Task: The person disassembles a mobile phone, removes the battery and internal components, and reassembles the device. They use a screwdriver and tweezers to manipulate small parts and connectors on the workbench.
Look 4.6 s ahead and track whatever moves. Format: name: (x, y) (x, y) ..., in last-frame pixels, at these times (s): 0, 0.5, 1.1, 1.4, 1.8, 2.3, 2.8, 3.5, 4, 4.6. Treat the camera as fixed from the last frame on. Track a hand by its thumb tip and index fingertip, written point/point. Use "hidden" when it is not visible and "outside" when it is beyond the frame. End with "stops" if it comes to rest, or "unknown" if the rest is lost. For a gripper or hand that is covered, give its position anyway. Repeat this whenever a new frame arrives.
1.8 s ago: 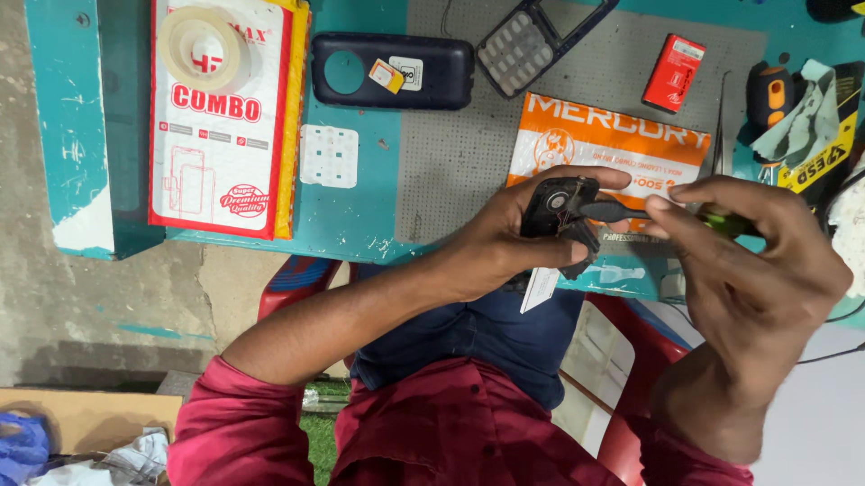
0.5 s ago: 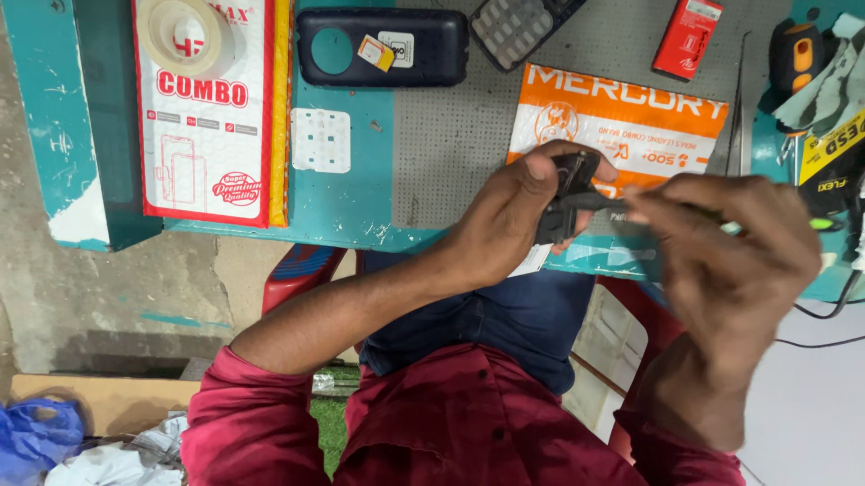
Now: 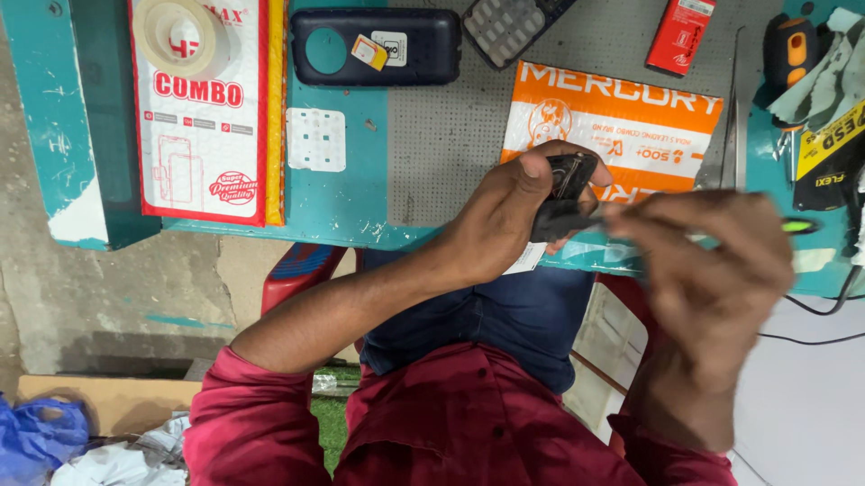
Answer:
black phone inner frame: (562, 197) (559, 200) (556, 203) (555, 201) (548, 202) (549, 210) (554, 209) (555, 203) (560, 201) (577, 187)
green and black toothbrush: (687, 223) (726, 210) (730, 206) (714, 193) (712, 186) (722, 154) (721, 111) (742, 109) (759, 163) (723, 128)
left hand: (532, 159)/(601, 183) (534, 153)/(616, 166) (516, 132)/(620, 179) (512, 131)/(612, 182) (506, 130)/(605, 188) (521, 125)/(596, 201) (526, 125)/(590, 213) (523, 117)/(603, 192) (532, 110)/(603, 199) (559, 103)/(618, 180)
right hand: (627, 236)/(614, 217) (676, 209)/(662, 195) (676, 218)/(653, 192) (658, 198)/(628, 180) (653, 190)/(620, 178) (657, 202)/(626, 164) (641, 186)/(592, 135) (674, 181)/(636, 159) (744, 186)/(691, 170) (682, 183)/(624, 154)

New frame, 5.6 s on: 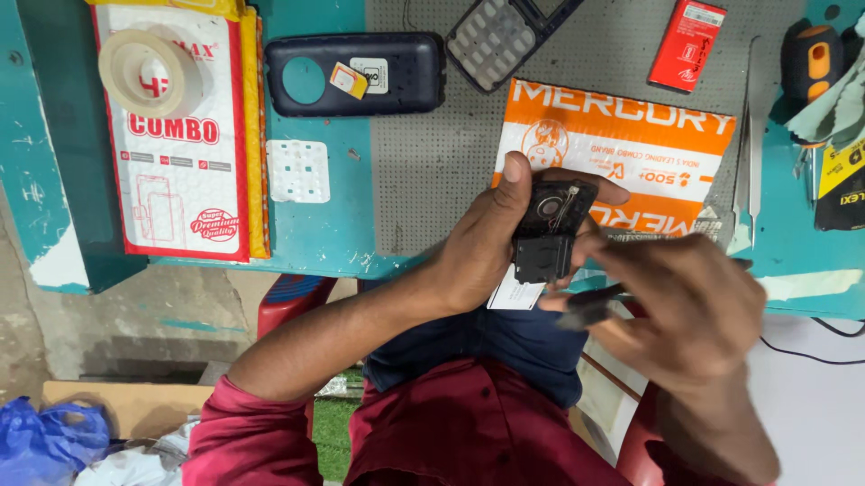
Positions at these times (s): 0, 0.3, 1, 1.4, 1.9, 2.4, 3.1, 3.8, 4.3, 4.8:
black phone inner frame: (549, 231) (548, 233) (553, 250) (547, 249) (542, 249) (545, 240) (529, 221) (549, 251) (566, 234) (603, 254)
green and black toothbrush: (649, 286) (633, 318) (645, 294) (631, 294) (624, 291) (664, 276) (803, 165) (807, 83) stops
left hand: (509, 161)/(613, 205) (506, 171)/(606, 211) (523, 230)/(613, 217) (509, 242)/(602, 217) (495, 236)/(599, 220) (502, 204)/(593, 213) (467, 163)/(582, 166) (501, 190)/(607, 178) (529, 195)/(610, 183) (607, 219)/(598, 151)
right hand: (577, 287)/(616, 238) (548, 288)/(570, 267) (564, 237)/(596, 231) (561, 235)/(590, 234) (557, 238)/(586, 242) (580, 227)/(604, 239) (751, 199)/(795, 150) (546, 325)/(568, 286) (602, 246)/(624, 233) (582, 285)/(634, 222)

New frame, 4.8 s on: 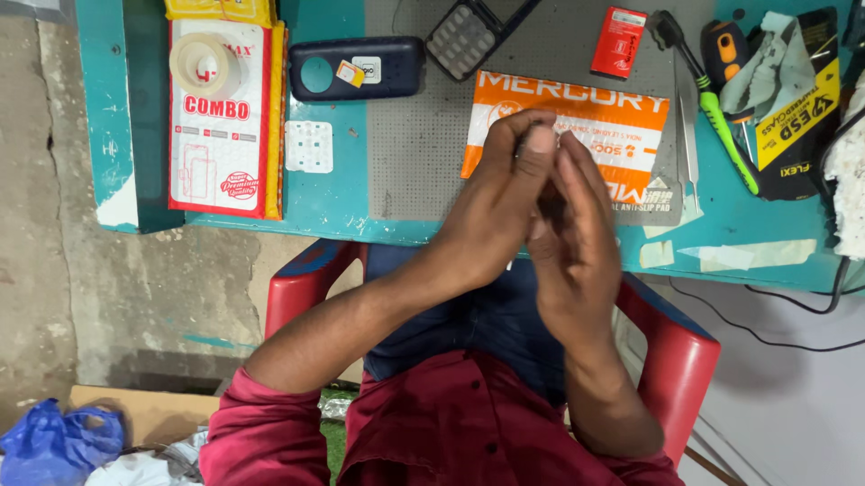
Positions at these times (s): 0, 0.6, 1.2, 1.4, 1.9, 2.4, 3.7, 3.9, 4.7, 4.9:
black phone inner frame: (549, 189) (610, 105) (433, 181) (422, 175) (409, 173) (409, 174) (407, 184) (408, 184) (412, 177) (423, 184)
green phone circuit board: hidden (580, 222) (581, 215) (584, 214) (569, 200) (573, 151) (585, 131) (579, 134) (568, 126) (568, 126)
green and black toothbrush: (708, 101) (708, 101) (708, 101) (708, 101) (708, 101) (708, 101) (708, 101) (708, 101) (741, 63) (771, 30)
left hand: (537, 140)/(545, 125) (688, 99)/(590, 58) (386, 101)/(455, 91) (373, 97)/(445, 87) (375, 111)/(429, 89) (376, 112)/(433, 99) (397, 130)/(432, 106) (398, 133)/(435, 106) (367, 109)/(452, 99) (382, 114)/(473, 105)
right hand: (535, 216)/(566, 158) (633, 206)/(606, 158) (625, 213)/(597, 156) (629, 208)/(601, 163) (606, 190)/(581, 155) (571, 129)/(550, 119) (611, 169)/(623, 74) (604, 173)/(624, 73) (732, 61)/(730, 45) (766, 65)/(774, 51)

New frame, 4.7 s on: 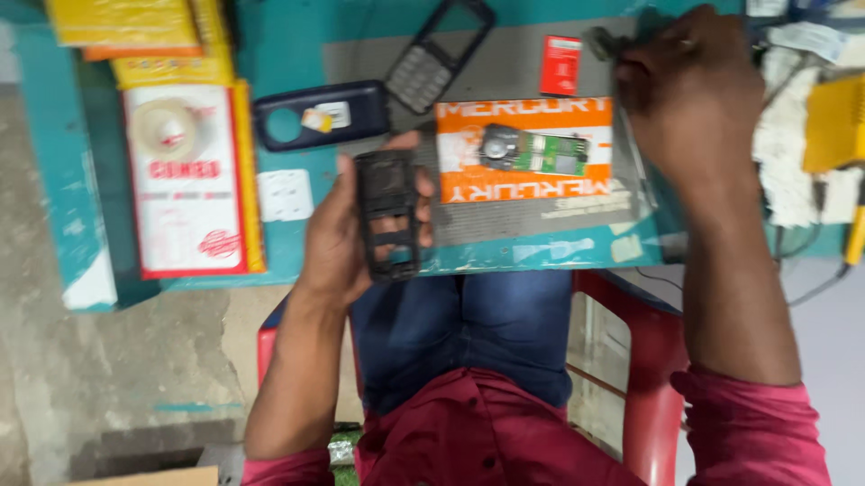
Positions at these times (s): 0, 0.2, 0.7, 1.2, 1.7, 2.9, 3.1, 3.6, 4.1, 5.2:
black phone inner frame: (388, 213) (400, 218) (439, 241) (441, 251) (442, 249) (445, 238) (449, 243) (450, 259) (464, 327) (433, 244)
green and black toothbrush: (649, 81) (664, 53) (579, 189) (588, 192) (585, 206) (588, 147) (602, 121) (606, 109) (610, 232) (728, 176)
left hand: (339, 156)/(414, 138) (354, 159)/(434, 141) (398, 179)/(485, 168) (412, 194)/(487, 182) (411, 227)/(476, 188) (399, 188)/(477, 197) (412, 184)/(482, 211) (432, 183)/(492, 228) (434, 259)/(511, 274) (367, 199)/(475, 175)
right hand: (643, 80)/(639, 68) (669, 80)/(673, 69) (498, 218)/(473, 212) (496, 209)/(461, 222) (500, 220)/(476, 226) (487, 191)/(464, 206) (488, 187)/(462, 202) (504, 204)/(476, 216) (529, 296)/(511, 318) (639, 180)/(644, 175)

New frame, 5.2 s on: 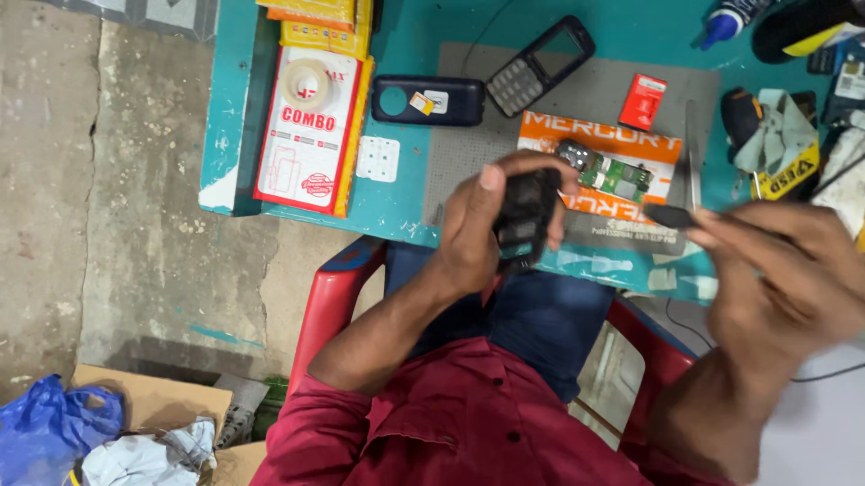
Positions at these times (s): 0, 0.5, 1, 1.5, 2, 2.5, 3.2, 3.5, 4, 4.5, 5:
black phone inner frame: (524, 219) (576, 278) (527, 219) (538, 228) (541, 246) (529, 253) (526, 231) (532, 226) (523, 219) (520, 219) (514, 224)
green and black toothbrush: (770, 240) (794, 251) (643, 239) (632, 251) (619, 230) (625, 226) (621, 206) (627, 209) (619, 212) (627, 218) (605, 233)
left hand: (491, 167)/(569, 176) (543, 216)/(622, 267) (504, 170)/(568, 186) (525, 190)/(566, 195) (515, 192)/(572, 203) (512, 178)/(568, 211) (519, 163)/(564, 203) (517, 163)/(567, 191) (504, 162)/(565, 179) (501, 168)/(558, 179) (492, 155)/(561, 183)
right hand: (698, 215)/(705, 210) (736, 243)/(750, 237) (594, 231)/(592, 215) (576, 229)/(555, 204) (575, 232)/(569, 223) (580, 223)/(560, 216) (578, 210)/(559, 201) (575, 194)/(565, 188) (570, 207)/(558, 202) (570, 212)/(558, 203) (559, 220)/(550, 213)

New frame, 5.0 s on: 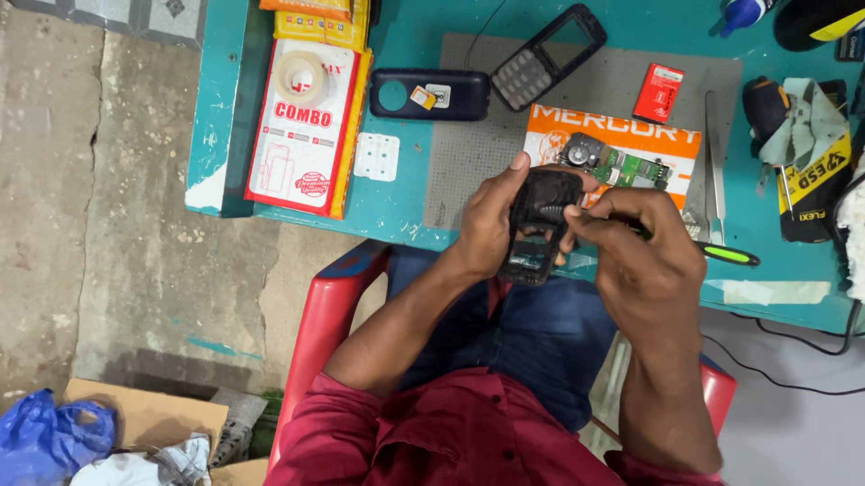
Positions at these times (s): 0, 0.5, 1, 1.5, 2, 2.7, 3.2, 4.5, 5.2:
green and black toothbrush: (643, 235) (652, 181) (706, 105) (698, 118) (675, 176) (672, 227) (654, 242) (643, 204) (707, 174)
left hand: (514, 153)/(589, 181) (527, 156)/(586, 194) (532, 156)/(589, 205) (532, 157)/(590, 204) (519, 151)/(585, 173) (518, 174)/(579, 180) (523, 188)/(581, 181) (509, 159)/(581, 165) (514, 154)/(576, 181)
right hand: (590, 221)/(581, 215) (557, 221)/(545, 215) (594, 190)/(578, 171) (627, 183)/(608, 170) (630, 203)/(600, 192) (615, 238)/(604, 226) (594, 237)/(586, 221) (564, 197)/(564, 197) (609, 190)/(614, 186)

